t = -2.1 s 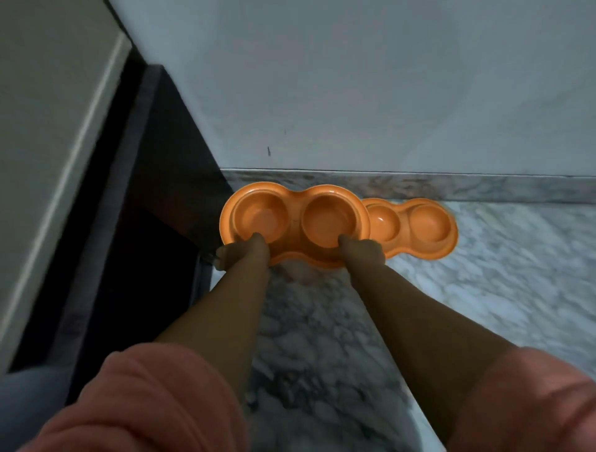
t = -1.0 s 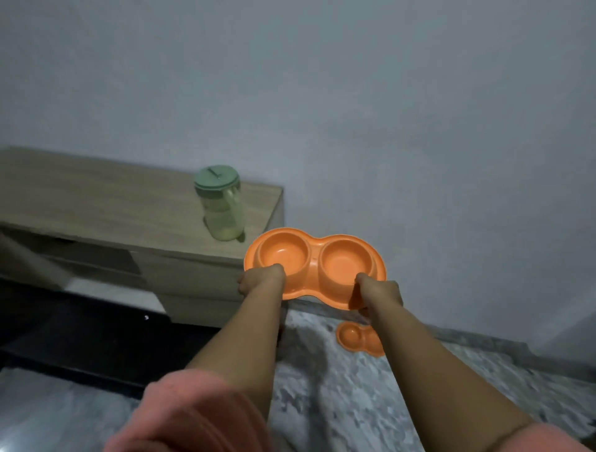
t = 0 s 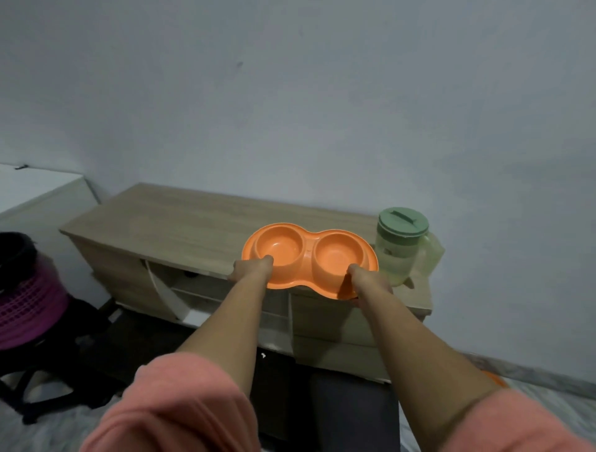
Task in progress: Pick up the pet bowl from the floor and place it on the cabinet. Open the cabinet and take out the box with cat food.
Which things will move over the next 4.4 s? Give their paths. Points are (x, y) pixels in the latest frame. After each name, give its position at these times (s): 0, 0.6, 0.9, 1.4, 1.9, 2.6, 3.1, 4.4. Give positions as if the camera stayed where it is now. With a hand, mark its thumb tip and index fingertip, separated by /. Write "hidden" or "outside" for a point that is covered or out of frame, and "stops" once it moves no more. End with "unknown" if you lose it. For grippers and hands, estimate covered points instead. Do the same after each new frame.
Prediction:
orange double pet bowl: (309, 260) (306, 248) stops
wooden cabinet door: (337, 338) (337, 338) (337, 338) (337, 338) (337, 338) (354, 337) (378, 349) (429, 412)
left hand: (271, 258)/(253, 266) (276, 246)/(265, 256) (279, 248)/(266, 259) (268, 248)/(255, 261) (266, 298)/(267, 270) (260, 308)/(267, 272) (265, 313)/(276, 276) (299, 318)/(299, 287)
right hand: (347, 263)/(364, 275) (335, 249)/(351, 262) (334, 253)/(352, 267) (337, 258)/(354, 269) (285, 311)/(287, 290) (282, 322)/(285, 299) (284, 348)/(297, 340) (379, 381)/(416, 364)

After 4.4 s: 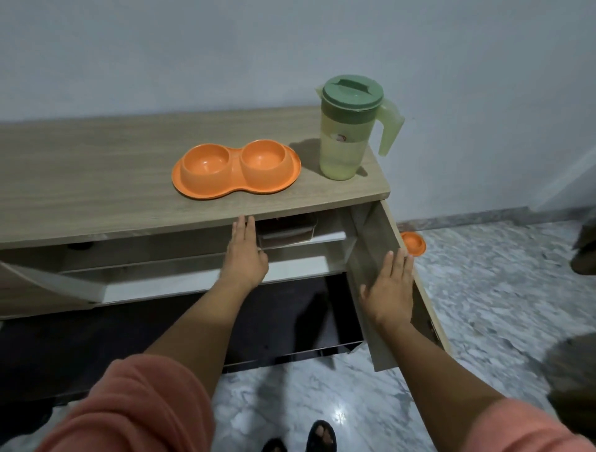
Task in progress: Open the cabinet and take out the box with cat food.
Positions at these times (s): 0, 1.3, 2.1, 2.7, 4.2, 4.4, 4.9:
wooden cabinet door: (399, 284) (401, 260) stops
clear plastic cat food box: (287, 231) (287, 234) (298, 255) (309, 234) (231, 102) (232, 105) (237, 115)
clear lid with blue rim and label: hidden (284, 220) (297, 243) (304, 213) (233, 97) (234, 102) (239, 111)
left hand: (258, 250)/(246, 214) (266, 228)/(259, 230) (272, 256)/(267, 254) (261, 241)/(256, 240) (213, 106)/(213, 111) (198, 90)/(207, 108) (199, 94)/(194, 121)
right hand: (364, 280)/(394, 249) (305, 225)/(317, 220) (322, 254)/(329, 254) (349, 228)/(355, 226) (262, 90)/(262, 107) (268, 88)/(266, 106) (275, 86)/(279, 96)

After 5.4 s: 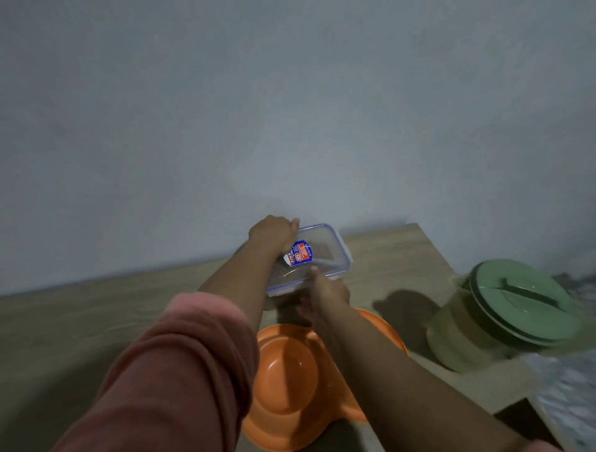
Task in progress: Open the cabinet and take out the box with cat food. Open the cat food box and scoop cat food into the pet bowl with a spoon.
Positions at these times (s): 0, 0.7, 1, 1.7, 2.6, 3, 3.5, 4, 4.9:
clear plastic cat food box: (305, 270) (300, 270) (283, 279) (283, 279) (284, 273) (296, 271) (284, 275) (230, 423) outside
clear lid with blue rim and label: (302, 255) (298, 253) (260, 235) (137, 360) (149, 366) stops
metal spoon: hidden hidden hidden (279, 269) (285, 261) (293, 257) (277, 253) (240, 338) (283, 340)
left hand: (291, 218)/(282, 224) (293, 205)/(280, 213) (252, 185)/(237, 194) (119, 346)/(122, 346) (238, 264)/(244, 282) (250, 248)/(247, 259) (249, 252)/(215, 242) (136, 370)/(174, 339) outside
right hand: (306, 265)/(318, 279) (306, 263)/(328, 284) (289, 239)/(321, 252) (169, 330)/(186, 329) (310, 262)/(310, 259) (323, 260)/(320, 255) (310, 262)/(307, 253) (282, 322)/(273, 298) (325, 254)/(303, 284)

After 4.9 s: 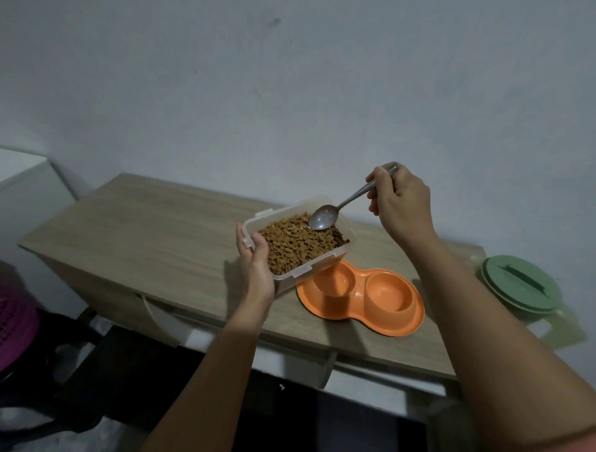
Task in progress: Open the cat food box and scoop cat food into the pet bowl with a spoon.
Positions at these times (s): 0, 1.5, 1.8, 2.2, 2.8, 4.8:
clear plastic cat food box: (296, 245) hidden hidden (276, 249) (281, 258) (276, 251)
metal spoon: (352, 199) (363, 237) (360, 257) (353, 210) (329, 237) (351, 217)
right hand: (382, 166)/(369, 180) (399, 228)/(387, 231) (378, 240)/(369, 247) (389, 195)/(374, 200) (348, 221)/(336, 231) (379, 205)/(365, 210)

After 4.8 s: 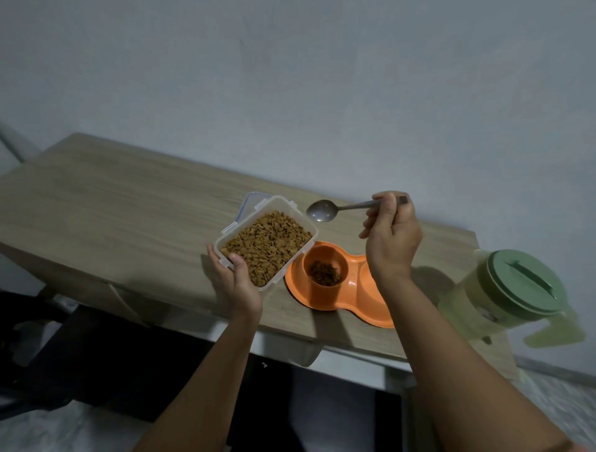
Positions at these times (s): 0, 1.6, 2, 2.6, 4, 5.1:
clear plastic cat food box: (266, 244) (280, 245) (264, 235) (265, 235) (264, 247) (367, 213)
metal spoon: (355, 206) (348, 230) (372, 239) (333, 210) (363, 206) (363, 206)
left hand: (236, 247)/(211, 242) (245, 246)/(223, 235) (233, 242)/(212, 232) (228, 243)/(213, 238) (222, 237)/(222, 226) (342, 192)/(337, 182)
right hand: (389, 194)/(372, 198) (384, 223)/(369, 225) (414, 229)/(395, 234) (339, 206)/(331, 202) (292, 236)/(297, 208) (407, 219)/(397, 224)

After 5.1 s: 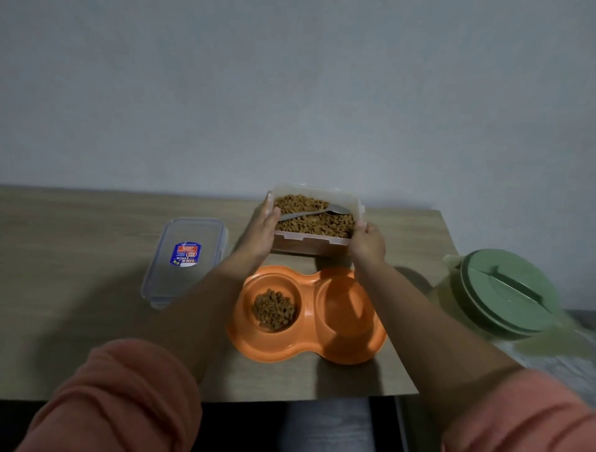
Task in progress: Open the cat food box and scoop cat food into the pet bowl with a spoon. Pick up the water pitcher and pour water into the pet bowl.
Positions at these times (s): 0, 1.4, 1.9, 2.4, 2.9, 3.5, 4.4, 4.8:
green water pitcher: (494, 300) (494, 300) (494, 300) (485, 315) (472, 322) (452, 323) (455, 325) (454, 318)
left hand: (277, 203)/(271, 188) (278, 269)/(277, 248) (340, 386)/(331, 362) (344, 413)/(325, 358) (332, 420)/(325, 358) stops
right hand: (362, 220)/(352, 226) (386, 255)/(387, 240) (560, 320)/(559, 292) (574, 315)/(546, 329) (538, 298)/(536, 330) (487, 280)/(486, 303) (471, 274)/(507, 317) (502, 275)/(499, 305)

